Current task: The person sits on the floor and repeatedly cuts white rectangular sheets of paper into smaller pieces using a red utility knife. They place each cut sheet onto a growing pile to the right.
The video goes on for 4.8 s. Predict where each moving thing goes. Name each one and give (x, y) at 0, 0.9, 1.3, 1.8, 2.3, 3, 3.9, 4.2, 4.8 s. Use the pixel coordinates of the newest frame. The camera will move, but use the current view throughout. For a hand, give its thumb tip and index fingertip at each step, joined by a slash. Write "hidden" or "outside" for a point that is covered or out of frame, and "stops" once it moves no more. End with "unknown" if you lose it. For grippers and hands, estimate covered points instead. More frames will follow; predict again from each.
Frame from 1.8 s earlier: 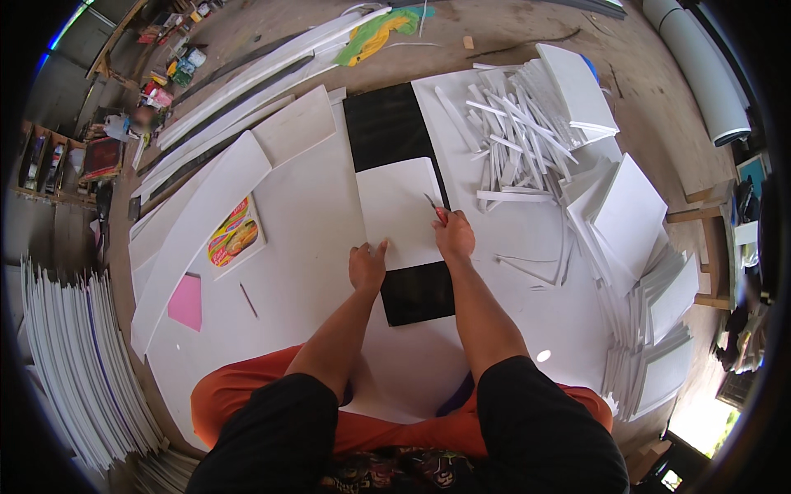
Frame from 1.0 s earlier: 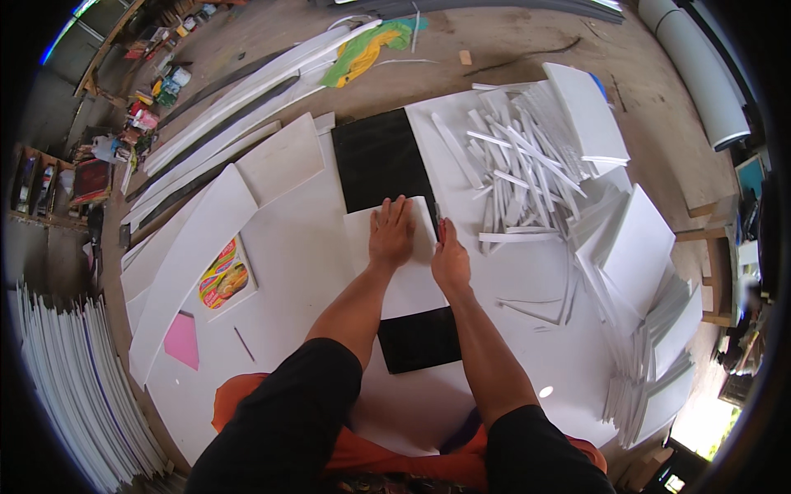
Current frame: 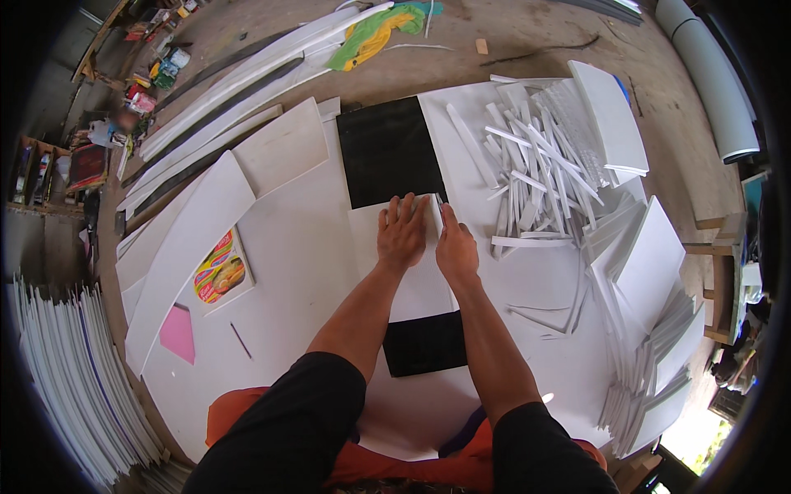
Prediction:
red utility knife: (442, 212) (443, 212) (438, 208) (437, 205) (437, 204) (435, 205) (441, 236) (444, 251) (450, 280)
right hand: (447, 234)/(447, 206) (444, 236)/(451, 209) (441, 234)/(443, 204) (441, 234)/(442, 203) (435, 232)/(441, 202) (431, 224)/(440, 208) (446, 263)/(449, 238) (450, 277)/(453, 252) (455, 312)/(459, 282)

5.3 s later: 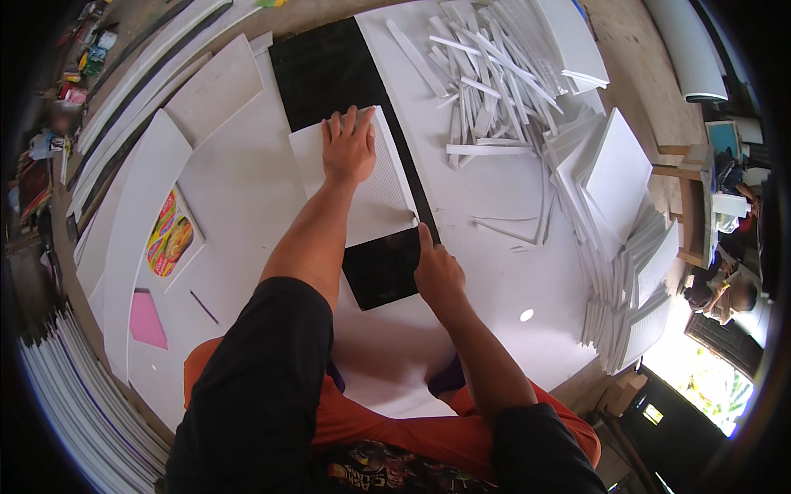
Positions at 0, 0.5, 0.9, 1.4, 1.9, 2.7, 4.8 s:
red utility knife: (420, 226) (426, 244) (457, 207) (386, 118) (372, 133) (546, 118) (518, 221)
white rectangular sheet: (355, 179) (358, 177) (358, 195) (359, 245) (344, 262) (382, 225) (551, 309)
thin white offcut strip: hidden hidden hidden (382, 219) (372, 232) (511, 104) hidden
bunch of thin white scraps: (515, 227) (515, 227) (515, 227) (515, 227) (515, 227) (515, 227) (496, 228)
left hand: (370, 131)/(371, 109) (371, 129)/(372, 107) (380, 123)/(362, 113) (356, 135)/(348, 152) (320, 146)/(331, 158) (300, 131)/(307, 148) (470, 234)/(481, 221)
right hand: (427, 260)/(428, 226) (432, 272)/(432, 239) (452, 222)/(457, 214) (350, 152)/(363, 144) (338, 160)/(344, 167) (521, 107)/(517, 116) (511, 232)/(520, 228)

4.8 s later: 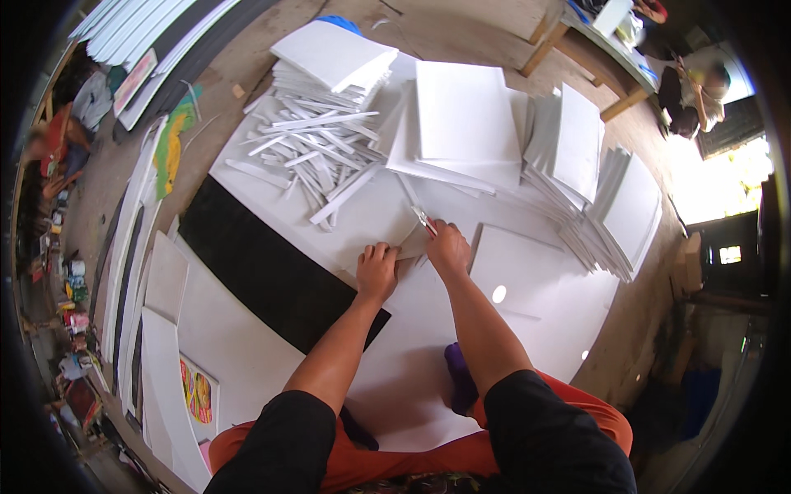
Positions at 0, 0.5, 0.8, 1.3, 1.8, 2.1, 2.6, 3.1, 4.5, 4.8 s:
red utility knife: (428, 224) (344, 183) (331, 139) (483, 135) (484, 150) (462, 157) (452, 142) (331, 159) (292, 248) (269, 237)
white rectangular sheet: (462, 112) (462, 112) (462, 112) (463, 110) (463, 112) (437, 118) (356, 129) (266, 218) (270, 289) (267, 291)
bunch of thin white scraps: (407, 246) (321, 211) (307, 152) hidden hidden hidden hidden hidden hidden hidden
left hand: (396, 265)/(396, 249) (313, 222)/(308, 206) (299, 164)/(294, 157) (434, 154)/(414, 151) (444, 156)/(419, 147) (433, 150)/(412, 154) (325, 187)/(321, 178) (229, 263)/(228, 243) (264, 251)/(251, 237) (263, 252)/(254, 236)
right hand: (428, 237)/(435, 227) (340, 191)/(347, 184) (330, 149)/(342, 141) (480, 148)/(509, 138) (485, 158)/(500, 156) (463, 164)/(471, 158) (433, 147)/(441, 143) (306, 175)/(307, 161) (301, 262)/(291, 238) (281, 253)/(268, 230)

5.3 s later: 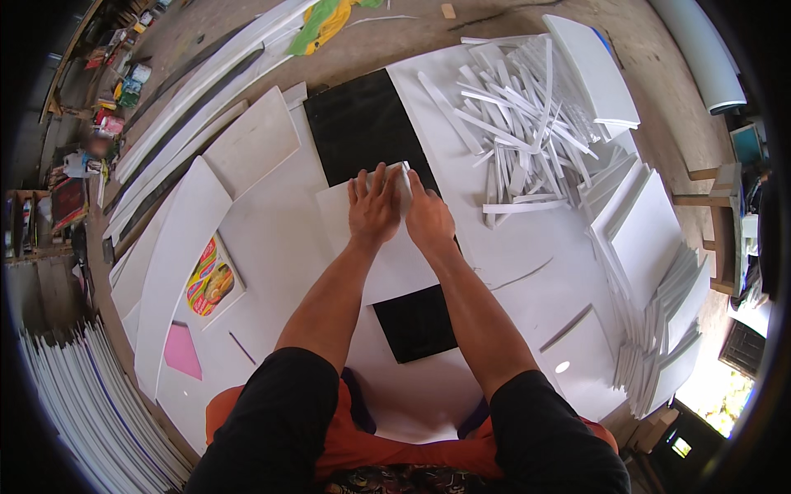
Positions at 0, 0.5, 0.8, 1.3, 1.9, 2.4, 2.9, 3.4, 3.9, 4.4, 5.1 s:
red utility knife: (410, 178) (407, 172) (407, 179) (415, 201) (426, 227) (436, 256) (446, 284) (466, 291) (458, 254) (505, 227) (543, 123)
white rectangular sheet: (374, 233) (375, 235) (374, 236) (377, 236) (381, 239) (384, 241) (386, 240) (389, 243) (408, 292) (401, 297) (419, 294)
thin white offcut strip: hidden hidden hidden hidden hidden hidden hidden (424, 218) (437, 268) (487, 260) (575, 142)
left hand: (396, 191)/(395, 168) (397, 194)/(395, 168) (396, 193)/(394, 168) (393, 190)/(393, 167) (392, 188)/(394, 166) (391, 186)/(392, 164) (390, 185)/(391, 163) (398, 181)/(389, 159) (426, 204)/(416, 201) (413, 203)/(406, 201) (416, 193)/(419, 193)
right hand: (413, 204)/(416, 172) (405, 194)/(413, 169) (408, 199)/(415, 179) (421, 227)/(424, 202) (431, 254)/(434, 229) (441, 284)/(444, 256) (449, 313)/(453, 283) (470, 311)/(472, 289) (441, 269)/(450, 272) (485, 235)/(487, 235) (529, 141)/(534, 142)

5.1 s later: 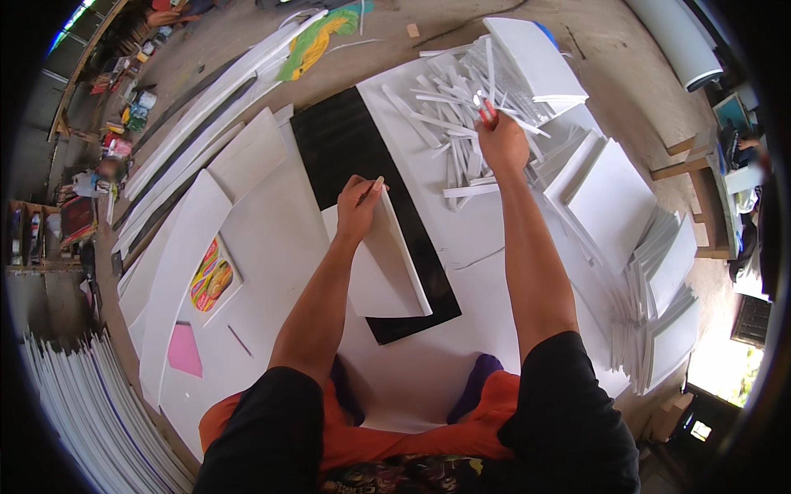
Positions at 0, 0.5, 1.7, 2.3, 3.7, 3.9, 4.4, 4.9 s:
red utility knife: (487, 111) (416, 189) (531, 255) (564, 300) (588, 218) (594, 201) (443, 173) (423, 219)
white rectangular sheet: (377, 257) (401, 239) (543, 311) (563, 326) stops
white rectangular sheet: (612, 198) (612, 198) (612, 198) (612, 198) (559, 155) (516, 161) (379, 189) (374, 227)
left hand: (380, 183)/(384, 184) (359, 158)/(357, 171) (511, 278)/(513, 270) (543, 290)/(539, 276) (478, 162)/(473, 153) (458, 174)/(446, 150) (308, 166)/(298, 175) (340, 223)/(325, 226)
right hand: (474, 128)/(483, 129) (413, 210)/(426, 203) (525, 275)/(545, 260) (561, 305)/(569, 305) (576, 206)/(573, 215) (569, 187)/(565, 192) (423, 181)/(445, 185) (408, 230)/(425, 229)

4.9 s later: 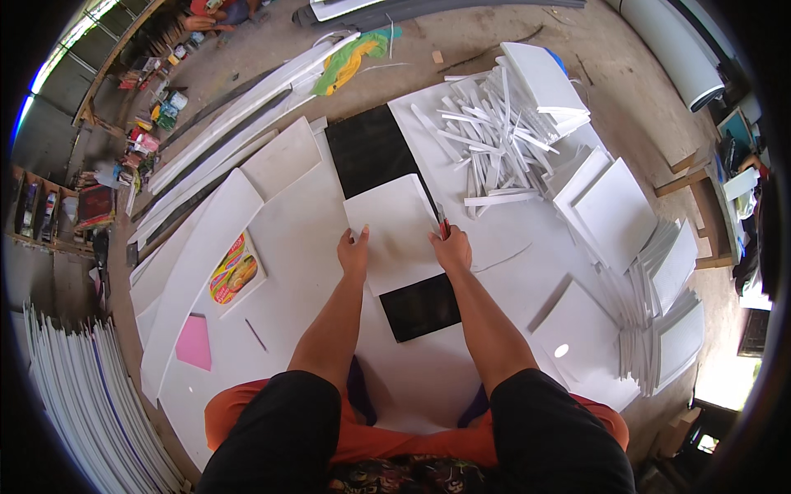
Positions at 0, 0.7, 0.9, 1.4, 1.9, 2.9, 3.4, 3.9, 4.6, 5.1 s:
red utility knife: (444, 227) (441, 212) (429, 197) (420, 189) (416, 187) (426, 211) (433, 228) (441, 251) (456, 286) (478, 254)
white rectangular sheet: (398, 233) (394, 240) (393, 241) (390, 243) (391, 245) (391, 242) (390, 242) (393, 242) (396, 241) (405, 262)
left hand: (367, 226)/(351, 230) (413, 206)/(406, 184) (413, 208)/(408, 186) (411, 208)/(408, 185) (410, 212)/(408, 185) (409, 206)/(407, 185) (407, 204)/(406, 183) (406, 203)/(405, 184) (407, 201)/(406, 182) (412, 194)/(399, 199)
right hand: (431, 236)/(445, 237) (440, 226)/(446, 207) (434, 218)/(436, 192) (425, 214)/(424, 187) (415, 204)/(421, 187) (431, 232)/(433, 212) (439, 250)/(439, 228) (447, 276)/(448, 252) (458, 309)/(462, 284) (464, 264)/(477, 269)

